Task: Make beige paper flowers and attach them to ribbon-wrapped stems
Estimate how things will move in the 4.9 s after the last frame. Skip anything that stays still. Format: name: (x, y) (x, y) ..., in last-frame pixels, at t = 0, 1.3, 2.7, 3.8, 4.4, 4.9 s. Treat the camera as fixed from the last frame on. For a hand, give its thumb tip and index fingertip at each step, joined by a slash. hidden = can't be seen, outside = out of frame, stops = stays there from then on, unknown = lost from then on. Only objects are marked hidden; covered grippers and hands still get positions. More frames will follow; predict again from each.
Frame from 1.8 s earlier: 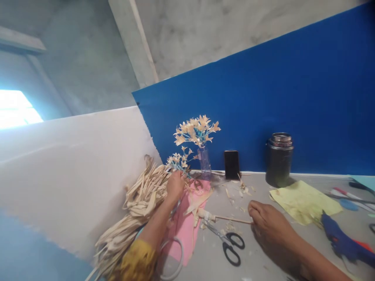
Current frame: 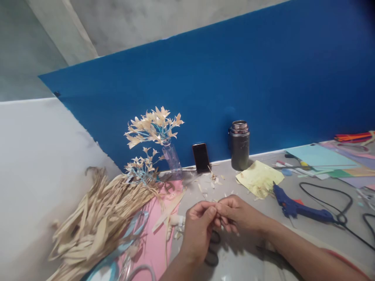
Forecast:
long beige paper strip: (168, 212) (168, 212) (168, 212) hidden hidden (166, 246)
small beige paper petal: (216, 204) (215, 212) (216, 206) hidden hidden hidden
left hand: (217, 208)/(219, 211) (210, 201)/(210, 215) (213, 211)/(220, 212) (192, 184)/(189, 180) (196, 202)/(201, 204) (211, 208)/(216, 213)
right hand: (214, 206)/(220, 228) (218, 214)/(215, 219) (214, 208)/(225, 230) (219, 212)/(219, 215) (235, 172)/(232, 179) (227, 179)/(225, 189)

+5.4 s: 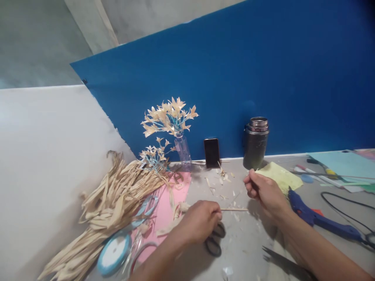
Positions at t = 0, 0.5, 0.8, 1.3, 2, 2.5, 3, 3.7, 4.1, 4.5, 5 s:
small beige paper flower: (223, 175) (224, 172) (222, 169) (211, 179) (208, 192) (153, 226) (207, 185) (200, 185) (202, 186) (199, 184) (199, 185)
left hand: (215, 213)/(217, 222) (220, 165)/(222, 167) (222, 164)/(224, 167) (219, 183)/(211, 185) (219, 196)/(210, 199) (164, 230)/(157, 236) (217, 193)/(215, 193) (208, 189)/(209, 190) (209, 188)/(210, 192) (205, 187)/(208, 189) (205, 187)/(207, 189)
right hand: (246, 170)/(245, 182) (242, 174)/(243, 188) (241, 174)/(241, 189) (236, 186)/(243, 200) (241, 212)/(245, 210) (248, 213)/(248, 213) (236, 192)/(234, 195) (222, 204)/(225, 214) (222, 204)/(223, 212) (222, 207)/(222, 216) (222, 207)/(224, 216)

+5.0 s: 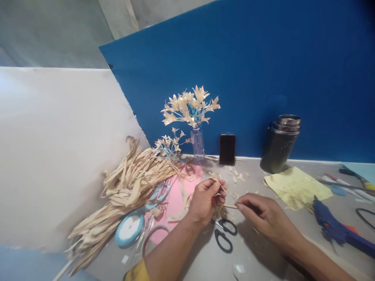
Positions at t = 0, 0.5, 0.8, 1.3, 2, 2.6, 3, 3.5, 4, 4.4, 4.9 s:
small beige paper flower: (216, 179) (217, 179) (218, 179) (218, 180) (218, 180) (217, 179) (219, 180) (220, 180) (222, 183) (221, 186) (223, 184)
left hand: (223, 181)/(224, 184) (224, 183)/(224, 185) (226, 184)/(225, 185) (226, 185)/(226, 187) (226, 185)/(224, 186) (226, 185)/(225, 188) (227, 186)/(227, 188) (228, 187)/(227, 189) (231, 190)/(231, 193) (232, 191)/(232, 194) (231, 191)/(231, 190)

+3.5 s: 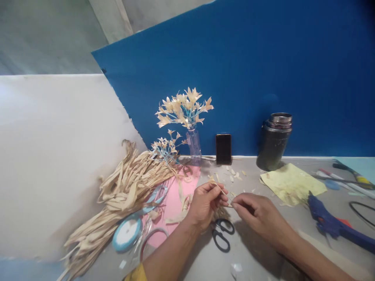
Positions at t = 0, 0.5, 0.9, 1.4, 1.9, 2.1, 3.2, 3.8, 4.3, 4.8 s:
small beige paper flower: (215, 180) (217, 183) (216, 186) (218, 184) (211, 180) (223, 190) (231, 195) (234, 198) (221, 187) (223, 189)
left hand: (223, 186)/(222, 189) (226, 189)/(227, 192) (227, 191)/(228, 194) (226, 191)/(226, 190) (215, 180)/(213, 187) (228, 192)/(222, 198) (234, 197)/(234, 201) (238, 200)/(234, 205) (224, 190)/(221, 199) (224, 191)/(222, 200)
right hand: (236, 204)/(234, 213) (235, 203)/(232, 212) (234, 203)/(232, 211) (234, 201)/(232, 209) (252, 184)/(248, 191) (260, 181)/(254, 178) (241, 196)/(236, 197) (241, 209)/(240, 215) (249, 170)/(248, 178) (237, 174)/(239, 176)

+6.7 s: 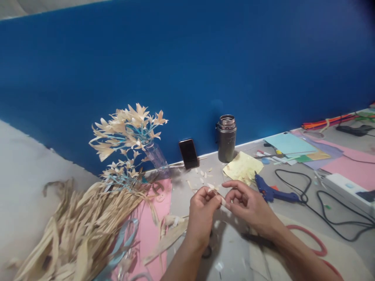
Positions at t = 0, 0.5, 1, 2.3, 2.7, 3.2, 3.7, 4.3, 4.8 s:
small beige paper flower: (214, 190) (216, 192) (221, 182) (234, 165) (234, 164) (234, 165) (234, 164) (238, 163) (255, 170)
blue hot glue gun: (272, 194) (272, 194) (266, 186) (266, 180) (267, 181) (269, 182) (271, 180) (264, 187) (270, 186)
small beige paper petal: (224, 201) (226, 198) hidden hidden hidden hidden hidden hidden (257, 168)
left hand: (224, 196)/(216, 199) (222, 191)/(213, 195) (225, 182)/(216, 187) (238, 165)/(232, 166) (238, 164)/(233, 166) (238, 165)/(233, 166) (238, 165)/(233, 167) (243, 162)/(236, 163) (252, 172)/(252, 172)
right hand: (226, 203)/(223, 187) (229, 197)/(230, 204) (268, 196)/(261, 193) (267, 187)/(258, 186) (265, 188)/(259, 184) (267, 188)/(261, 184) (267, 185)/(264, 185) (272, 189)/(262, 181) (258, 173)/(259, 176)

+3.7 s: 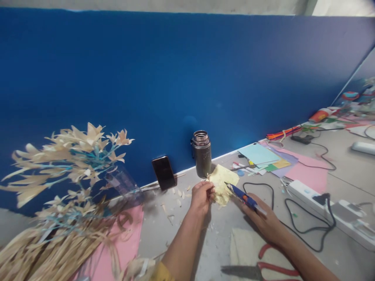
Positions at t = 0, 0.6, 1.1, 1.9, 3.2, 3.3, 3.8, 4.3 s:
small beige paper flower: (211, 183) (214, 182) (230, 189) (231, 192) (246, 197) (248, 198) (247, 199) (237, 192)
blue hot glue gun: (246, 199) (241, 206) (245, 207) stops
small beige paper petal: hidden hidden (232, 186) (241, 179) hidden hidden hidden hidden
left hand: (215, 184)/(210, 186) (219, 181)/(212, 183) (228, 191)/(227, 192) (226, 192)/(230, 194) (237, 191)/(241, 197) (239, 192)/(241, 197) (239, 193)/(244, 195) (240, 193)/(235, 193)
right hand: (243, 204)/(241, 204) (249, 207)/(239, 198) (234, 191)/(235, 195) (241, 181)/(242, 185) (246, 190)/(245, 194) (246, 190)/(245, 195) (245, 192)/(243, 197) (245, 189)/(241, 192)

